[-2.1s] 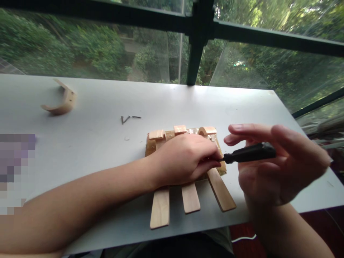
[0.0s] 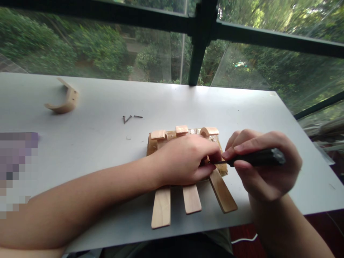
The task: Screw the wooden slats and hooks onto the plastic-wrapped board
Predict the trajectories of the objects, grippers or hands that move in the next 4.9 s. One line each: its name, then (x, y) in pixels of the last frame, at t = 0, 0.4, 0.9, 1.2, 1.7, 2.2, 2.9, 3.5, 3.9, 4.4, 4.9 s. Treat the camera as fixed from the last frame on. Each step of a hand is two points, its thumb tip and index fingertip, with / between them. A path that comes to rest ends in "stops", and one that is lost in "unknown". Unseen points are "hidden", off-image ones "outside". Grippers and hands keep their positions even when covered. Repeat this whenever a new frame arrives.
right hand: (232, 168)/(241, 153) (223, 169)/(241, 153) (227, 165)/(261, 132) (257, 167)/(258, 136) (237, 167)/(251, 149) (239, 157)/(249, 139) (254, 163)/(249, 150) (254, 164)/(250, 151) (255, 165)/(249, 150) (254, 163)/(250, 150) (253, 163)/(248, 150)

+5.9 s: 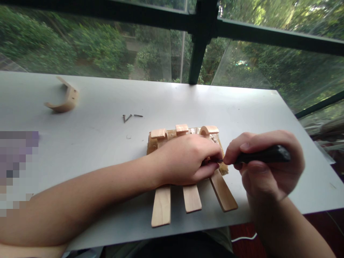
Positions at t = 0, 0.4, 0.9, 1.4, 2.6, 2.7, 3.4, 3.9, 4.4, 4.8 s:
black screwdriver: (255, 156) (255, 156) (255, 156) (255, 156) (263, 166) (263, 166) (249, 155) (253, 164) (255, 154) (244, 150)
left hand: (214, 164)/(217, 166) (214, 164)/(217, 165) (215, 165)/(216, 166) (215, 165)/(217, 166) (215, 164)/(217, 165) (217, 166)/(218, 163) (216, 163)/(218, 163) (209, 157)/(220, 163) (208, 155)/(218, 162) (208, 153)/(212, 160)
right hand: (249, 164)/(251, 150) (247, 163)/(250, 148) (248, 162)/(250, 149) (250, 162)/(249, 150) (244, 161)/(248, 164) (242, 161)/(245, 163) (244, 166)/(268, 129) (235, 170)/(254, 158) (254, 157)/(261, 137) (248, 156)/(256, 134)

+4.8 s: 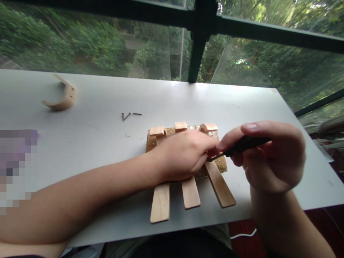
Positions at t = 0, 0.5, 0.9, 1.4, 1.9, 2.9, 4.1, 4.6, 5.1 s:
black screwdriver: (243, 146) (247, 153) (248, 152) (250, 149) (247, 147) (248, 149) (249, 148) (249, 148) (250, 151)
left hand: (207, 151)/(211, 158) (207, 152)/(214, 158) (207, 151)/(214, 156) (206, 152)/(215, 159) (207, 151)/(216, 158) (207, 153)/(214, 158) (219, 158)/(216, 159) (215, 160)/(217, 157) (217, 160)/(219, 157)
right hand: (247, 152)/(255, 129) (228, 164)/(248, 138) (229, 161)/(247, 141) (256, 155)/(256, 129) (236, 155)/(248, 137) (229, 158)/(246, 140) (241, 154)/(248, 139) (245, 156)/(248, 140) (254, 158)/(245, 143)

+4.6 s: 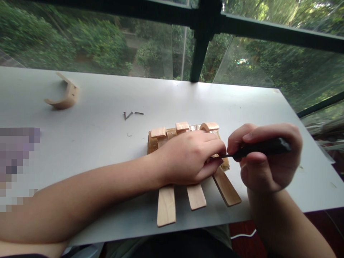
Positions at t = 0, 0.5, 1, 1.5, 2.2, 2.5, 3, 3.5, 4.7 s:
right hand: (252, 157)/(255, 141) (260, 159)/(251, 144) (260, 158)/(251, 144) (258, 157)/(250, 143) (260, 157)/(251, 142) (258, 156)/(249, 141) (257, 157)/(248, 142) (261, 157)/(251, 142) (258, 157)/(249, 141)

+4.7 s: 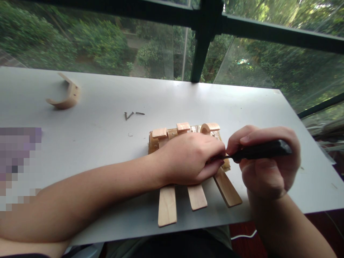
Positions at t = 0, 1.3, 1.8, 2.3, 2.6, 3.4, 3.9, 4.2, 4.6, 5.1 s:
black screwdriver: (256, 151) (249, 156) (249, 152) (249, 155) (245, 150) (252, 154) (240, 158) (248, 153) (246, 158) (246, 158)
left hand: (220, 161)/(222, 158) (226, 162)/(221, 160) (225, 162)/(220, 159) (222, 159)/(220, 160) (220, 158)/(218, 161) (212, 157)/(224, 159) (212, 155)/(216, 160) stops
right hand: (259, 158)/(250, 142) (232, 168)/(249, 139) (232, 161)/(265, 129) (261, 166)/(290, 136) (242, 158)/(259, 136) (244, 163)/(271, 134) (238, 171)/(248, 141) (237, 165)/(254, 133) (233, 167)/(251, 137) (236, 165)/(250, 135)

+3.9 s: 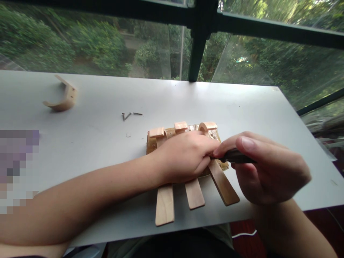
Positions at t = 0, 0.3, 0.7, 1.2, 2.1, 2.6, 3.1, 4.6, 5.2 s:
black screwdriver: (235, 156) (244, 152) (241, 156) (242, 156) (244, 154) (243, 154) hidden (244, 155) (245, 156)
left hand: (210, 154)/(214, 159) (208, 152)/(216, 158) (208, 151)/(218, 158) (208, 152)/(214, 159) (219, 163)/(218, 159) (216, 159)/(219, 161) (221, 162)/(217, 158) (217, 158)/(219, 159) (222, 160)/(217, 159)
right hand: (235, 169)/(242, 139) (234, 163)/(249, 130) (229, 166)/(245, 135) (232, 164)/(245, 133) (230, 165)/(253, 129) (251, 165)/(268, 141) unknown

